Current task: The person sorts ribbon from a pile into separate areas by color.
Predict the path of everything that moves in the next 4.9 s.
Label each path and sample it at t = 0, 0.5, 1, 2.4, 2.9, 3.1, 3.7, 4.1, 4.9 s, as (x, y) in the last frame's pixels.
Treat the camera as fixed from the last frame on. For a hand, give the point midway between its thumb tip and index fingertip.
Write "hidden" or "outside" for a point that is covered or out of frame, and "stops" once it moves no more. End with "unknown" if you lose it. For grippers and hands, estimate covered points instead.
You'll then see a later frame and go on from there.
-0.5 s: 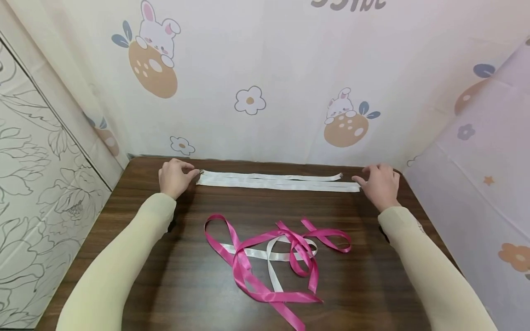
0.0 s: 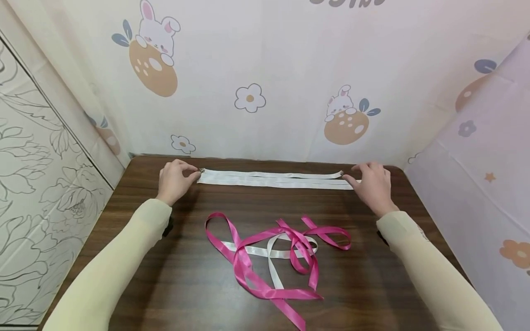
white ribbon: (311, 239) (311, 239) (311, 239) (311, 239) (277, 238) (277, 238) (286, 235) (295, 233) (308, 230)
left hand: (204, 173) (213, 180) (233, 193) (275, 253) (275, 253) (273, 249) (268, 233) (261, 223) (232, 203)
right hand: (359, 175) (346, 181) (325, 197) (286, 240) (285, 239) (286, 240) (298, 239) (307, 236) (322, 237)

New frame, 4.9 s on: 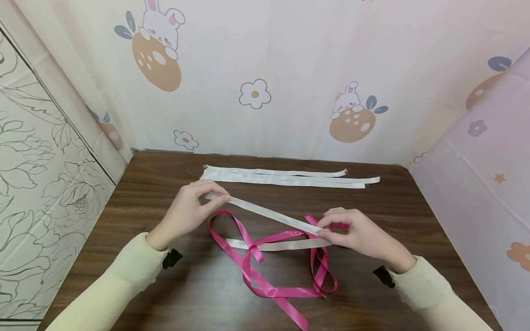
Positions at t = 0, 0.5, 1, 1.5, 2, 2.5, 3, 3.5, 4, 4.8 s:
white ribbon: (313, 229) (296, 211) (288, 197) (282, 190) stops
left hand: (237, 201) (215, 185) (199, 176) (193, 175) (193, 177) (199, 180) (204, 180) (206, 181) stops
right hand: (328, 237) (348, 227) (365, 213) (376, 203) (384, 199) (384, 198) (379, 195) (375, 195) (373, 194) (377, 193)

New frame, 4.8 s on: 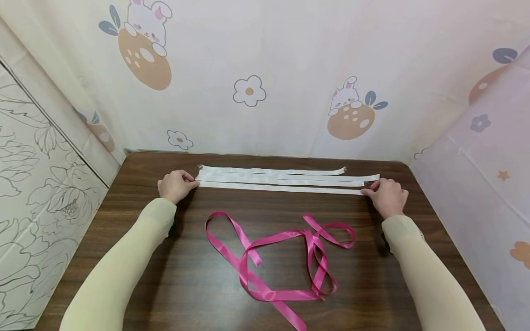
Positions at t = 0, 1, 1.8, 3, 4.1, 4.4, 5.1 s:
left hand: (202, 184) (201, 182) (200, 182) (199, 178) (212, 197) (215, 206) (217, 220)
right hand: (376, 191) (377, 190) (378, 191) (377, 182) (301, 188) (276, 199) (238, 221)

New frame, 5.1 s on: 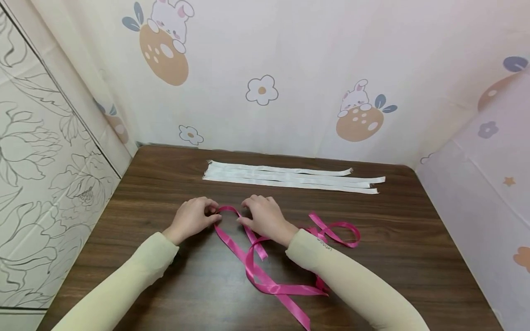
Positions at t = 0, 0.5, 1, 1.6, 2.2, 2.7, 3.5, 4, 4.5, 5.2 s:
pink satin ribbon: (218, 228) (212, 234) (214, 233) (223, 208) (259, 194) (274, 191) (281, 191) (287, 195) stops
left hand: (226, 214) (226, 217) (229, 217) (230, 211) (227, 208) (215, 203) (205, 190) (208, 191) stops
right hand: (247, 215) (244, 221) (249, 217) (272, 196) (323, 182) (354, 184) (363, 192) (374, 200) (376, 202) (378, 206)

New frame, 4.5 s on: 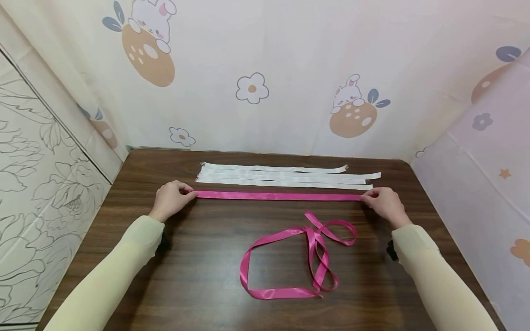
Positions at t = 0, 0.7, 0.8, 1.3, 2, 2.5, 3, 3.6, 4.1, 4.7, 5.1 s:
left hand: (200, 194) (202, 195) (202, 195) (202, 194) (203, 195) (203, 189) (212, 191) (230, 214) (245, 231) (261, 251) (261, 250)
right hand: (371, 199) (374, 203) (374, 203) (382, 204) (386, 205) (394, 196) (383, 188) (344, 199) (311, 218) (287, 241) (282, 246)

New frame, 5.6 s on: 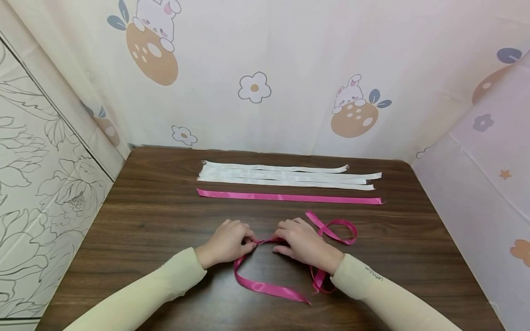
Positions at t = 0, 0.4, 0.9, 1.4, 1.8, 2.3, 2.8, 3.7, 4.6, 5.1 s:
pink satin ribbon: (268, 240) (270, 240) (278, 228) (286, 216) (295, 210) (299, 208) (301, 201) (297, 199) (295, 205) (295, 204)
left hand: (264, 246) (266, 244) (256, 237) (241, 224) (226, 216) (213, 207) (200, 196) (198, 195) (201, 198) (203, 199)
right hand: (281, 246) (285, 243) (303, 231) (324, 222) (341, 213) (364, 214) (382, 208) (390, 204) (392, 211) (395, 208)

